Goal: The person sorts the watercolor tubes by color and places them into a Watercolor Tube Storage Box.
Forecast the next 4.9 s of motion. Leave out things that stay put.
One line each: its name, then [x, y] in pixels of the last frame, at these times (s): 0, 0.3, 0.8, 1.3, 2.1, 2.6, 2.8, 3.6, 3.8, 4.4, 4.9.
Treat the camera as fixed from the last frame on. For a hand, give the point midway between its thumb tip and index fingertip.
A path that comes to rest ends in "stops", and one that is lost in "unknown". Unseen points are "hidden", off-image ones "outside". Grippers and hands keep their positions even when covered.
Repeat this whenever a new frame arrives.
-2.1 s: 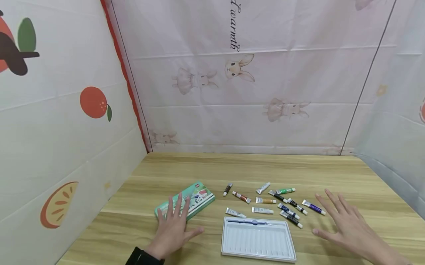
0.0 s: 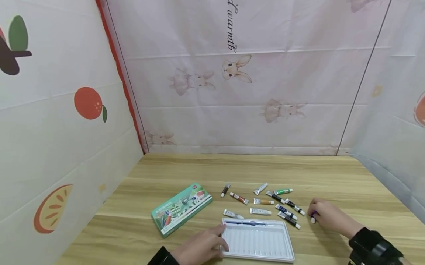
purple paint tube: [313, 216] [313, 215] [311, 218] [282, 237] [284, 248] [282, 247] [283, 246] [283, 243] stops
blue paint tube: [286, 211] [286, 211] [286, 211] [286, 211] [286, 211] [286, 211] [286, 211] [286, 211] [282, 209] [283, 209] [278, 221]
left hand: [223, 255] [224, 254] [223, 249] stops
right hand: [307, 215] [305, 217] [304, 221] [277, 239] [278, 245] [277, 249] [277, 250] [281, 210] [281, 212] [279, 214] [269, 220]

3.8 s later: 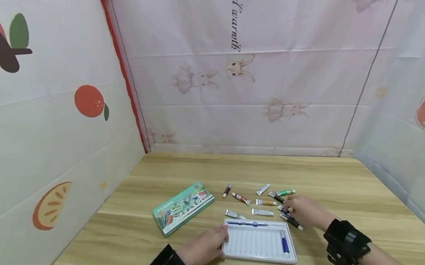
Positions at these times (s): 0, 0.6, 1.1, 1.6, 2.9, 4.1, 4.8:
blue paint tube: [284, 211] [286, 210] [281, 223] [276, 235] [280, 241] stops
right hand: [283, 213] [281, 215] [271, 221] [266, 235] [273, 245] [277, 243] [291, 217]

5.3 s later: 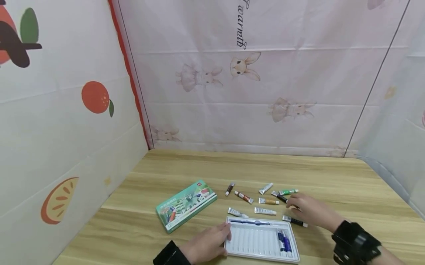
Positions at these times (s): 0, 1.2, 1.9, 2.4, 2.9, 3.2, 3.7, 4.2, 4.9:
ochre paint tube: [269, 202] [269, 204] [270, 210] [269, 211] [273, 246] [278, 248] [277, 244] stops
right hand: [284, 210] [263, 206] [267, 211] [264, 214] [268, 243] [272, 248] [271, 249] [271, 247] [295, 210]

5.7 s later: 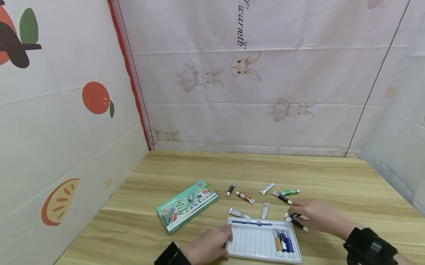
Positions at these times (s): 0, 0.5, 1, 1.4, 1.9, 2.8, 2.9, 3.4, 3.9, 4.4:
black paint tube: [294, 215] [275, 247] [274, 248] [272, 247] [272, 247] [273, 249] [272, 248] [272, 244] stops
right hand: [288, 219] [269, 242] [267, 245] [267, 249] [268, 249] [267, 251] [266, 250] [274, 223] [282, 201] [276, 204]

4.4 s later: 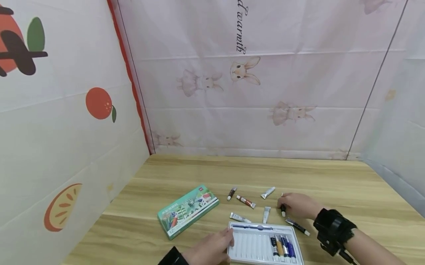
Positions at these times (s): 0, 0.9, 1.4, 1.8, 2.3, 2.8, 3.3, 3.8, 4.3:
dark paint tube: [283, 208] [278, 211] [265, 247] [269, 252] [268, 251] stops
right hand: [278, 208] [273, 213] [261, 244] [263, 249] [264, 253] [264, 255] [269, 239] [294, 228] [295, 227]

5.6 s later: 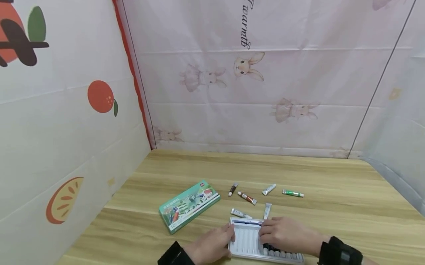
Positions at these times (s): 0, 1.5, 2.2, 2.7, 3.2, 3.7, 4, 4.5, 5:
bright green paint tube: [293, 194] [293, 194] [292, 194] [291, 195] [293, 205] [293, 206] [287, 207] [264, 227] [257, 242]
right hand: [259, 241] [259, 249] [279, 203] [289, 200] [288, 207] [287, 208] [280, 210] [259, 230] [254, 246]

